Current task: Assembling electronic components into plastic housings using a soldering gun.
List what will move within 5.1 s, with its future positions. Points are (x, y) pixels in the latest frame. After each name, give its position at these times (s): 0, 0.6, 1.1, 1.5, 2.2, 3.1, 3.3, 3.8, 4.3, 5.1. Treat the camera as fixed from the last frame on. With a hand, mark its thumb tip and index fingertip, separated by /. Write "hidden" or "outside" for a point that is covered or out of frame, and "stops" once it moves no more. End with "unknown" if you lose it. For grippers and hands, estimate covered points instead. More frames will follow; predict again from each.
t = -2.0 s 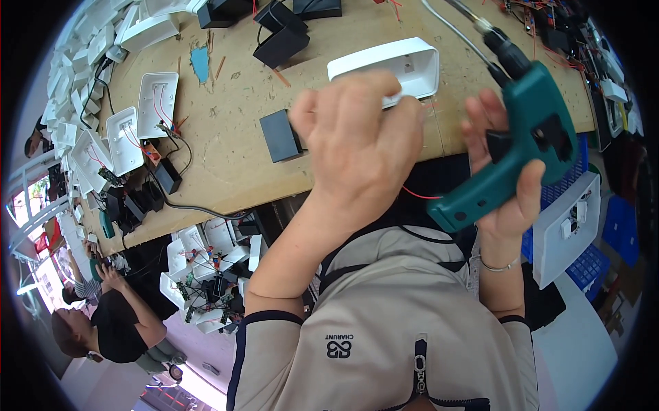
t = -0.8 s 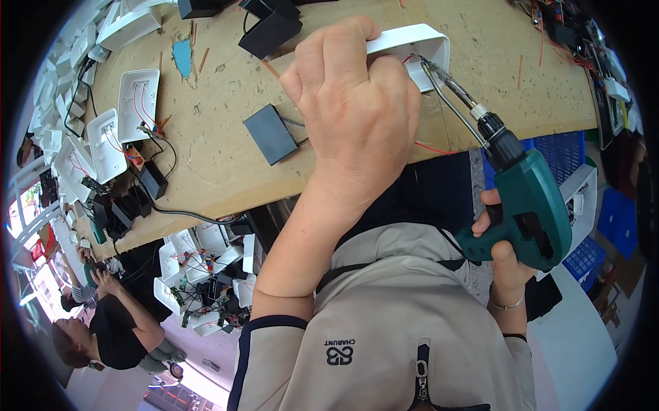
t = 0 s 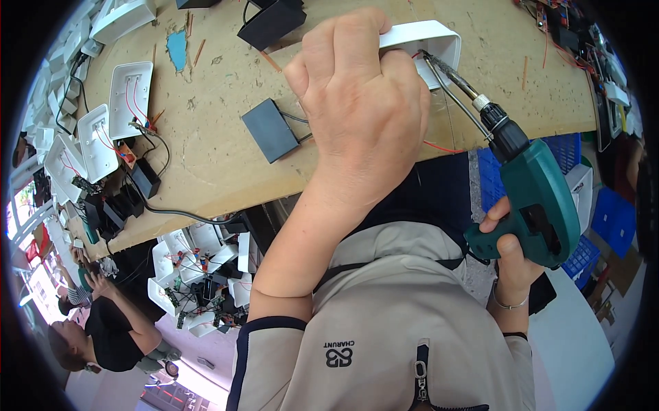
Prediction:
green soldering gun: (531, 182) (533, 182) (536, 183) (537, 185) (554, 214) (575, 223) (577, 221) (553, 230) (546, 203) (544, 175)
white plastic housing: (412, 52) (413, 54) (413, 53) (412, 52) (412, 52) (395, 56) (395, 56) (411, 54) stops
left hand: (394, 78)/(385, 77) (398, 79)/(392, 72) (400, 78)/(396, 69) (405, 78)/(402, 66) (411, 77)/(411, 60) (432, 142)/(449, 120) (434, 133)/(449, 112) (410, 74)/(409, 68) (400, 61)/(401, 55) (397, 63)/(398, 58)
right hand: (505, 241)/(513, 186) (508, 238)/(516, 187) (511, 241)/(527, 176) (511, 245)/(524, 177) (524, 277)/(532, 201) (546, 281)/(559, 206) (546, 280)/(560, 204) (523, 287)/(524, 215) (523, 264)/(520, 195) (523, 236)/(517, 181)

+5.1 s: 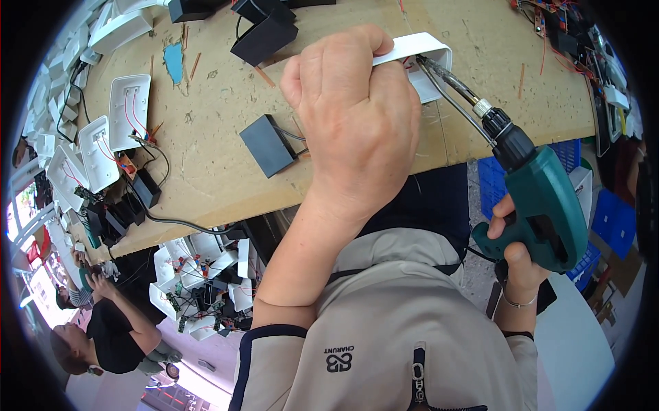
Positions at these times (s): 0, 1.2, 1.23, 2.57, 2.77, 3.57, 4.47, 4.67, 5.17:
green soldering gun: (539, 187) (542, 186) (542, 186) (543, 188) (543, 191) (576, 215) (584, 191) (586, 199) (584, 192)
white plastic housing: (406, 65) (407, 65) (408, 65) (409, 65) (407, 65) (400, 67) (54, 195) (55, 176) (46, 235)
black box with wired circuit board: (268, 146) (268, 146) (268, 146) (268, 146) (268, 146) (268, 146) (105, 239) (97, 228) (97, 228)
right hand: (514, 250)/(512, 192) (513, 252)/(521, 193) (513, 251)/(521, 192) (509, 256)/(519, 189) (509, 259)/(519, 192) (544, 281)/(552, 203) (563, 243)/(567, 190) (563, 247)/(568, 191) (565, 243)/(573, 182)

